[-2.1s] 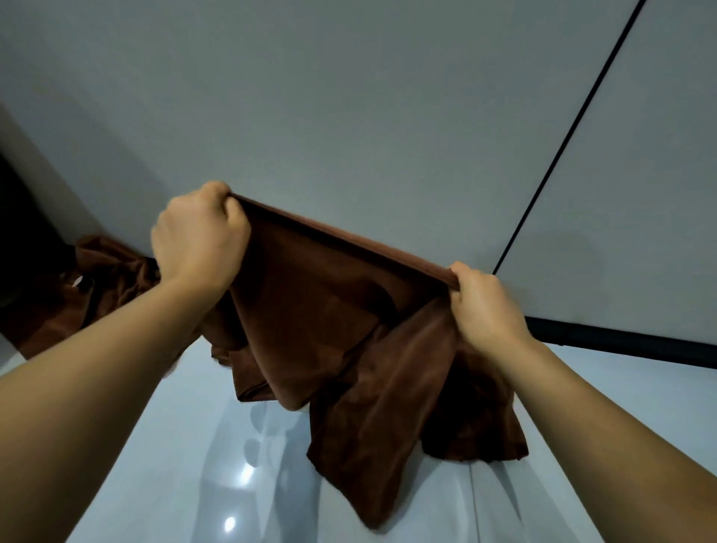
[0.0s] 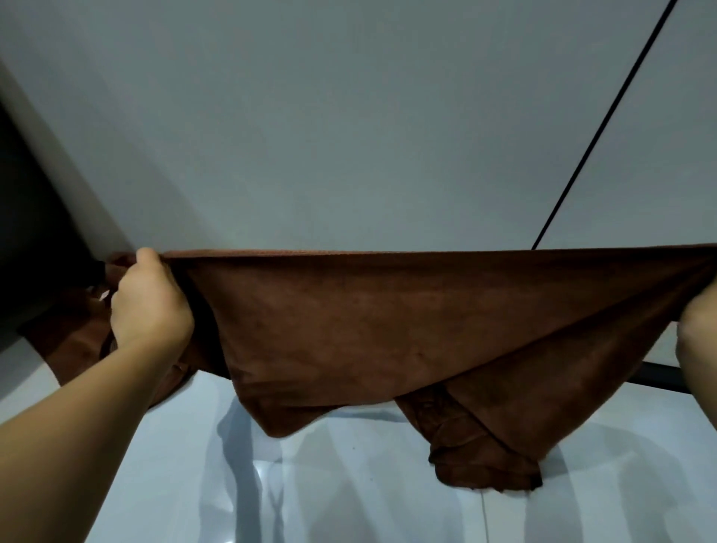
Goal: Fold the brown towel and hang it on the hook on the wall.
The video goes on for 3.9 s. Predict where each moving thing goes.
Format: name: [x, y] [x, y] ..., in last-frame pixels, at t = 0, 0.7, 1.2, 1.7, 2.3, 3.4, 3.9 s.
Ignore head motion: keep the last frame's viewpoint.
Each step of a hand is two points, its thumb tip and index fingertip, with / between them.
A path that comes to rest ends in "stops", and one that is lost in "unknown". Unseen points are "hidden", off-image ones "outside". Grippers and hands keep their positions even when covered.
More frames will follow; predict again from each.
brown towel: hidden hidden [404, 384] [385, 351] [386, 349] [379, 351] [356, 327]

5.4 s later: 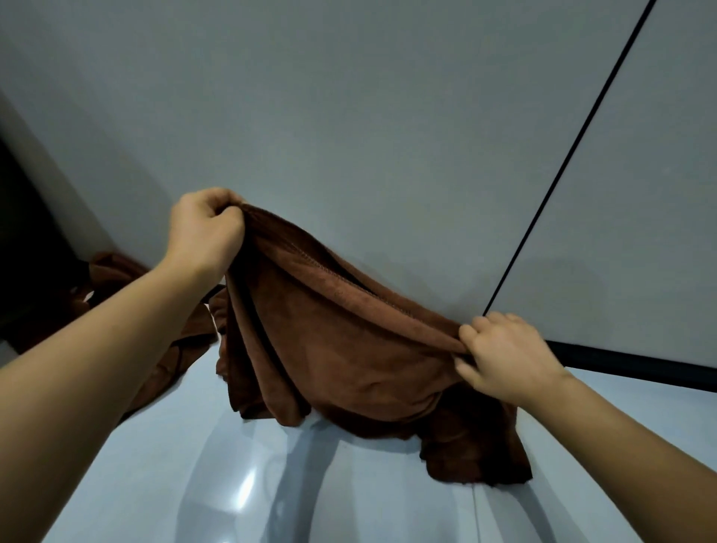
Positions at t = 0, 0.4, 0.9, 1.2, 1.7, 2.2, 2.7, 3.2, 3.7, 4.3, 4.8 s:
brown towel: [336, 330] [346, 318] [369, 311] [366, 317] [364, 316] [376, 314] [406, 331] [426, 338] [393, 332] [353, 289] [319, 289]
left hand: [222, 215]/[251, 212] [202, 215]/[230, 211] [222, 217]/[241, 203] [229, 218]/[249, 203] [225, 220]/[244, 203] [210, 228]/[229, 209] [225, 284]/[245, 284] [421, 242]/[419, 241] [410, 186]/[399, 208] [339, 101]/[332, 130] [249, 87]/[249, 118]
right hand: [469, 385]/[483, 361] [501, 287]/[521, 285] [523, 241]/[542, 245] [518, 263]/[531, 260] [514, 262]/[521, 270] [536, 229]/[530, 230] [482, 183]/[475, 181] [416, 206]/[415, 199] [415, 218]/[415, 235] [385, 290]/[392, 302] [427, 336]/[440, 347]

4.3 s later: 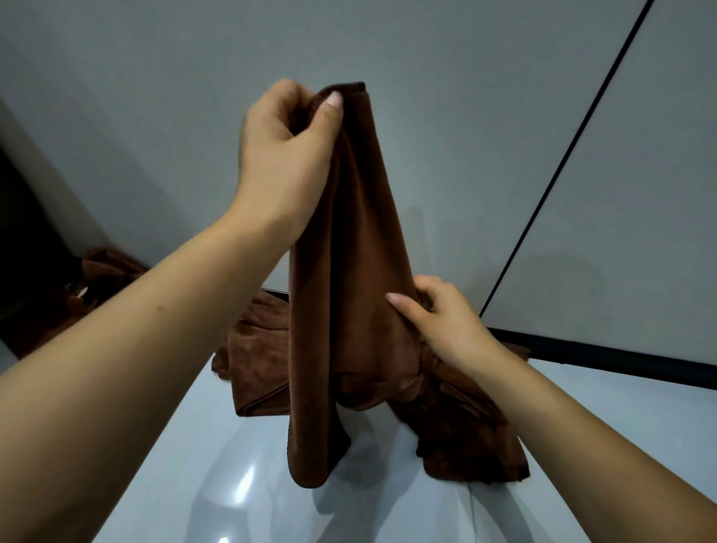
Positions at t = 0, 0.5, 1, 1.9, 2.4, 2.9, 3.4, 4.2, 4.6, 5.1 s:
brown towel: [347, 286] [313, 285] [327, 289] [354, 288] [402, 332] [418, 338] [413, 315] [358, 323] [334, 337] [358, 339]
left hand: [331, 89]/[324, 119] [238, 75]/[238, 107] [181, 141]/[183, 166] [174, 195]/[183, 219] [282, 285]/[283, 301] [426, 282]/[413, 268] [383, 264]/[354, 285] [360, 224]/[324, 236] [376, 228]/[348, 238] [388, 240]/[351, 249]
right hand: [381, 286]/[388, 299] [424, 333]/[437, 344] [484, 274]/[493, 266] [495, 195]/[501, 205] [448, 216]/[465, 224] [437, 220]/[453, 225] [488, 182]/[504, 186] [469, 243]/[479, 244] [397, 269]/[402, 274] [438, 244]/[442, 259]

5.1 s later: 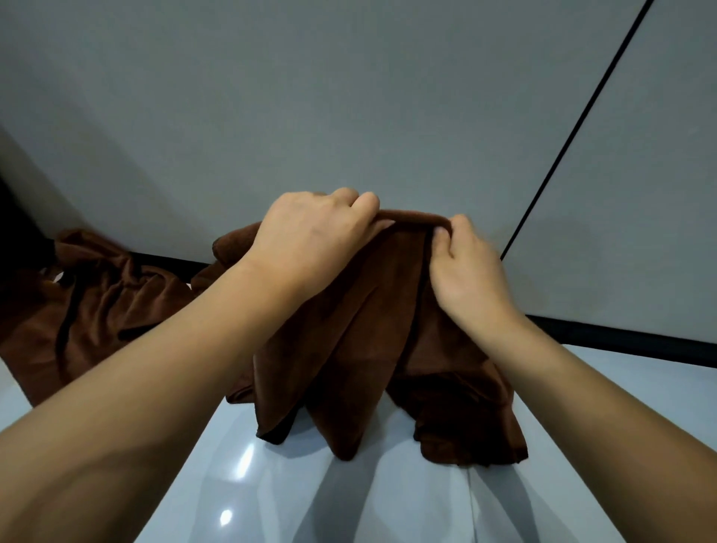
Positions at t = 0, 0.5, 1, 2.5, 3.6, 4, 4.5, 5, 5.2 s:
left hand: [385, 216]/[344, 226] [362, 261]/[327, 257] unknown
right hand: [439, 220]/[444, 237] [404, 260]/[434, 262] unknown

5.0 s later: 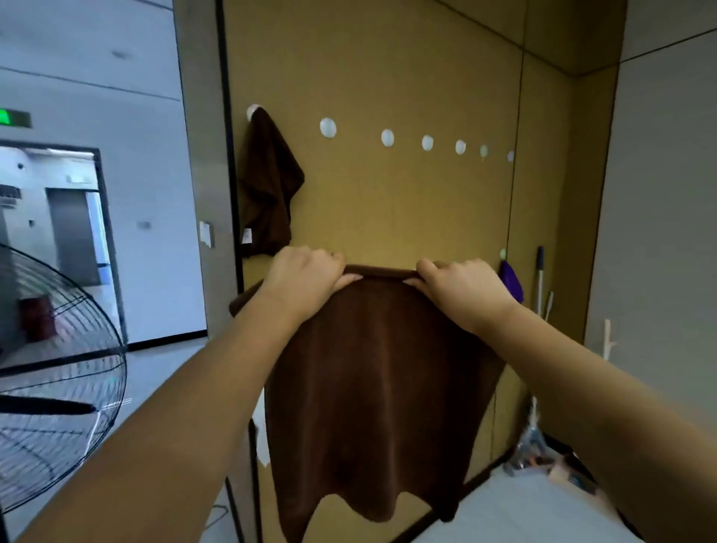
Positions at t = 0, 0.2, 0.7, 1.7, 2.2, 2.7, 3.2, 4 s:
brown towel: [370, 386] [357, 340] [340, 247] [334, 196] [329, 194] [326, 198] stops
left hand: [366, 270]/[333, 257] [350, 237]/[326, 225] [343, 180]/[325, 171] [326, 117]/[316, 131] [325, 116]/[316, 127] [337, 128]/[322, 136] [321, 135]/[318, 141] [327, 154]/[322, 164]
right hand: [402, 277]/[422, 272] [379, 241]/[395, 237] [365, 183]/[379, 186] [346, 122]/[355, 138] [338, 127]/[341, 130] [339, 132]/[345, 140] [335, 130]/[334, 139] [345, 166]/[336, 176]

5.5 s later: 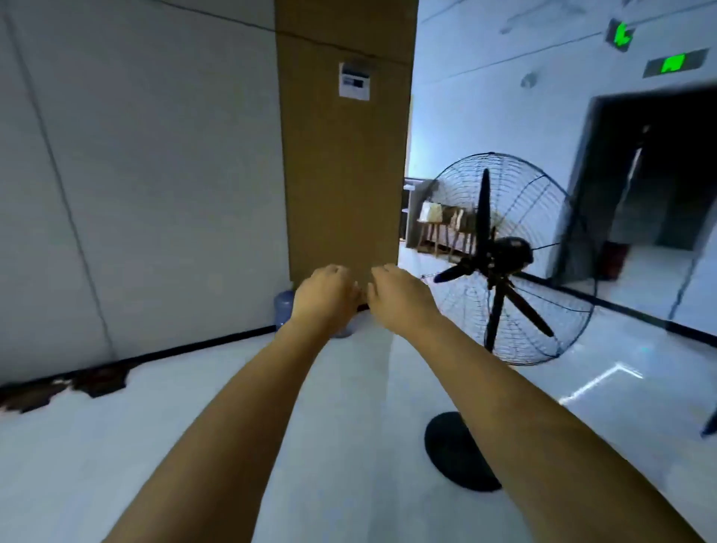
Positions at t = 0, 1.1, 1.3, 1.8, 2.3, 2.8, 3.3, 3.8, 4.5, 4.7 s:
left hand: [349, 282]/[342, 283] [104, 294]/[98, 297] [74, 292]/[67, 294] [19, 278]/[9, 286] [16, 254]/[8, 258] [19, 263]/[14, 266] [24, 283]/[19, 282] [62, 373]/[59, 369] [88, 381]/[88, 378] [89, 384]/[89, 383]
right hand: [373, 279]/[377, 279] [125, 290]/[128, 293] [97, 288]/[102, 291] [34, 271]/[41, 274] [32, 253]/[39, 256] [34, 261]/[38, 264] [40, 281]/[41, 280] [90, 363]/[88, 354] [106, 383]/[106, 378] [108, 382]/[106, 378]

